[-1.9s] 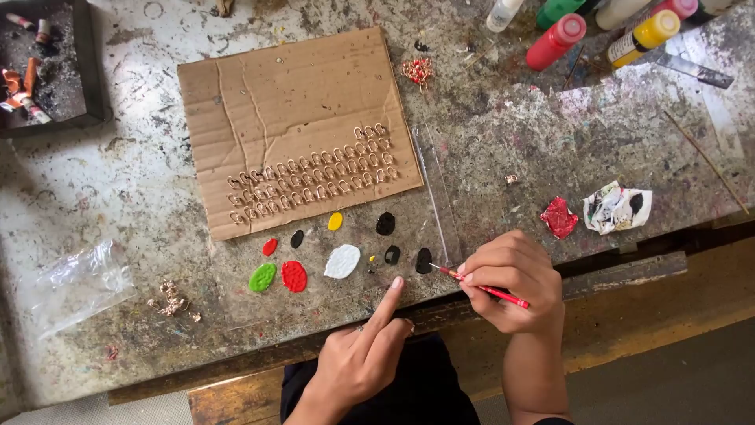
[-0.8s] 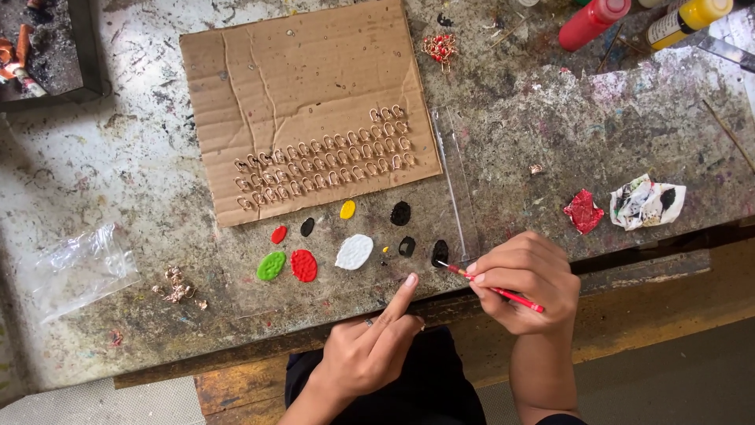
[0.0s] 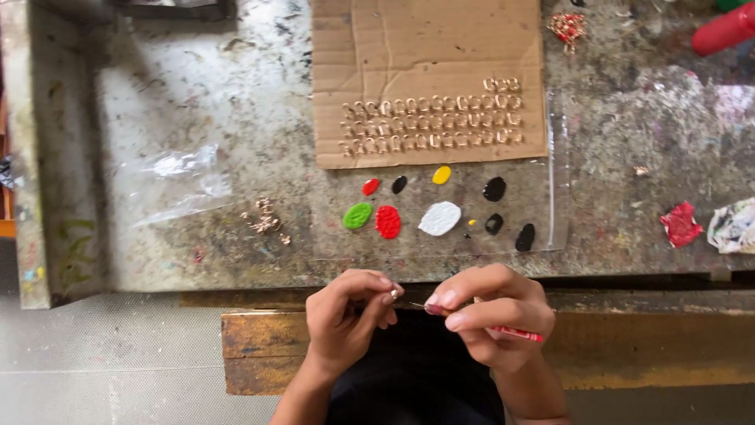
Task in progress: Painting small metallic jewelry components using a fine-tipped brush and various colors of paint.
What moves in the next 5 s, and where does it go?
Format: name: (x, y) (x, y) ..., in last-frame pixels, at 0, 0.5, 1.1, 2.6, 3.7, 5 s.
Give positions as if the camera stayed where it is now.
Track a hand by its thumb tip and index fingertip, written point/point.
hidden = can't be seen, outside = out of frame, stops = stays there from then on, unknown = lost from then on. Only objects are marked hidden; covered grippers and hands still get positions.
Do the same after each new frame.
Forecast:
red fine-tipped paintbrush: (478, 322) (466, 316) (463, 307) stops
right hand: (462, 323)/(450, 325) (433, 306)/(442, 309) (432, 298)/(439, 297) stops

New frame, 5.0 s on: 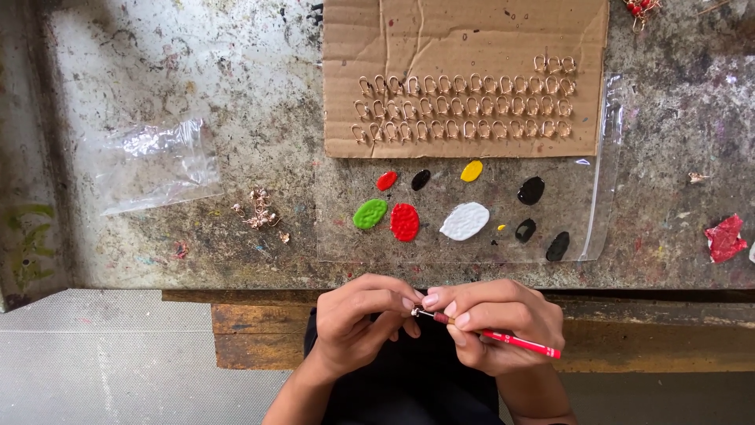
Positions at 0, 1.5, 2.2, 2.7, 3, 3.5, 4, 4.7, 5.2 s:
red fine-tipped paintbrush: (491, 334) (490, 334) (489, 333) (490, 334) (489, 334) (490, 335) (489, 334) (502, 349) (632, 297)
right hand: (455, 319)/(461, 320) (452, 326)/(459, 325) (451, 323)/(458, 327) (450, 321)/(461, 326) (452, 324)/(459, 326) (451, 324)/(458, 327) (451, 324)/(459, 327) (466, 344)/(469, 339) (597, 263)/(607, 271)

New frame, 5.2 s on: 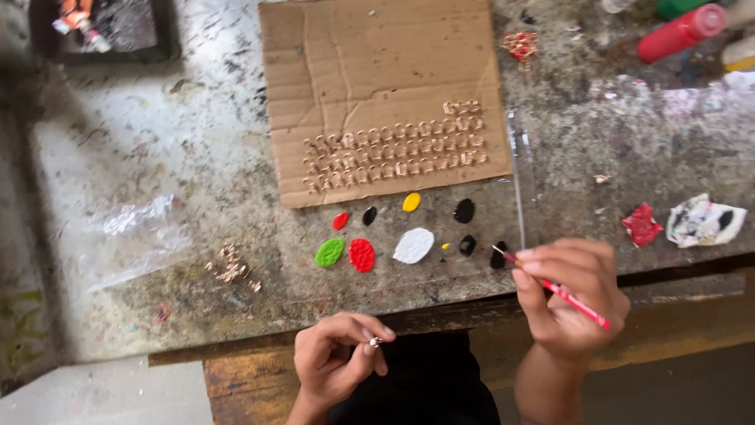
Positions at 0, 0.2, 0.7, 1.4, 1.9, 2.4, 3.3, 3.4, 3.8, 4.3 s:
red fine-tipped paintbrush: (552, 287) (553, 266) (568, 278) (562, 277) (451, 350) (430, 343) stops
left hand: (371, 340)/(364, 341) (369, 339)/(363, 338) (384, 343)/(374, 345) (374, 342)/(373, 344) (354, 334)/(353, 338) (357, 327)/(359, 326) stops
right hand: (521, 262)/(530, 268) (522, 246)/(529, 248) (541, 263)/(543, 264) (532, 260)/(535, 260) (427, 351)/(422, 349) (392, 335)/(401, 337) stops

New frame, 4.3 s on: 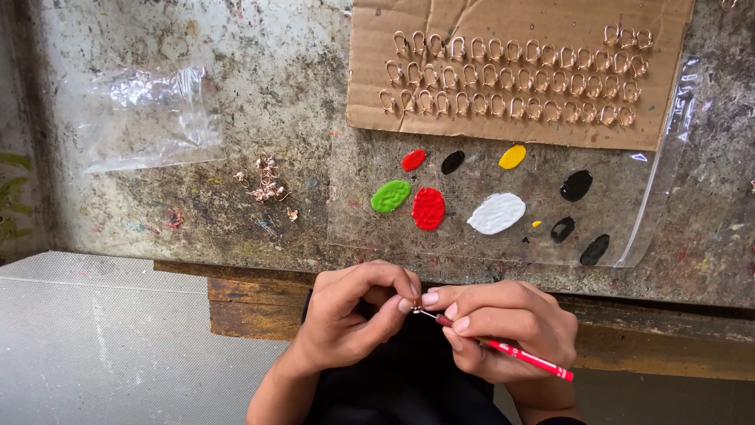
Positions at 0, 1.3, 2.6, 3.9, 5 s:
small metallic jewelry piece: (416, 307) (417, 307) (417, 299) (417, 297) (419, 292)

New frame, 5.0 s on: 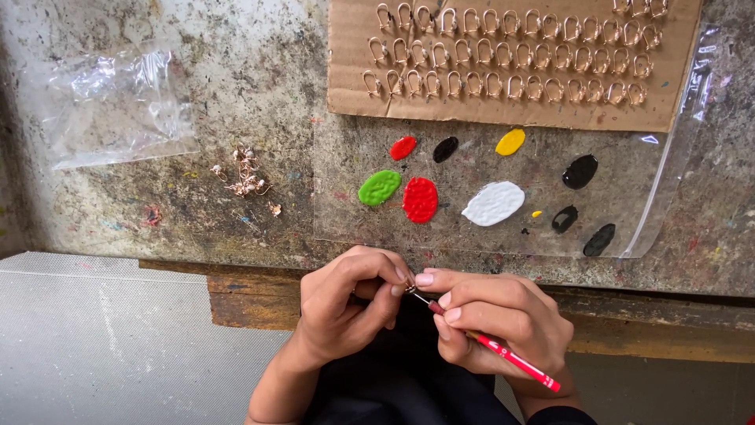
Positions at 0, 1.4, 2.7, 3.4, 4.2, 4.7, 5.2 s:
red fine-tipped paintbrush: (486, 341) (483, 341) (486, 340) (497, 345) (672, 303) (702, 306) (701, 298)
left hand: (398, 279)/(395, 279) (396, 281)/(396, 281) (398, 281)/(397, 283) (399, 284)/(399, 285) (404, 288)/(407, 289) (409, 287)/(410, 292) (406, 282)/(408, 285)
right hand: (438, 311)/(454, 316) (435, 310)/(452, 316) (435, 310)/(453, 318) (449, 319)/(469, 319) (631, 258)/(646, 276) (663, 271)/(673, 283) (664, 256)/(678, 273)

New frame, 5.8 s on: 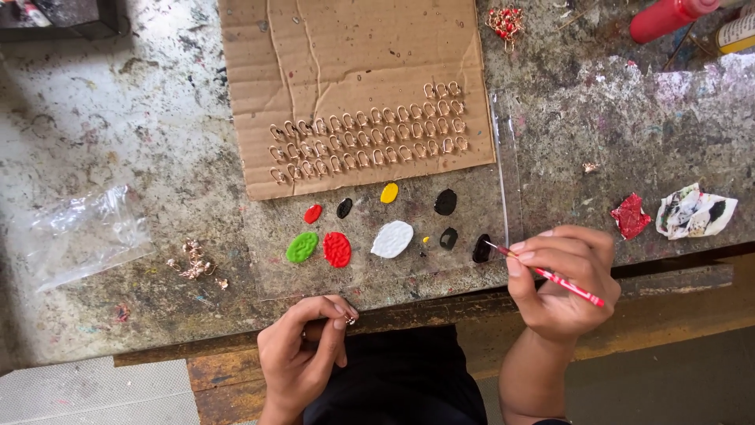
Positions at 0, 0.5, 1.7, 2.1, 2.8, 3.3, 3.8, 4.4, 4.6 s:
red fine-tipped paintbrush: (545, 273) (496, 335) (403, 343) (415, 345) (535, 289) (537, 294) (405, 344) stops
right hand: (514, 251)/(526, 259) (469, 336)/(472, 323) (369, 331)/(379, 333) (382, 335)/(393, 329) (508, 264)/(515, 272) (509, 272)/(517, 275) (364, 327)/(369, 333) stops

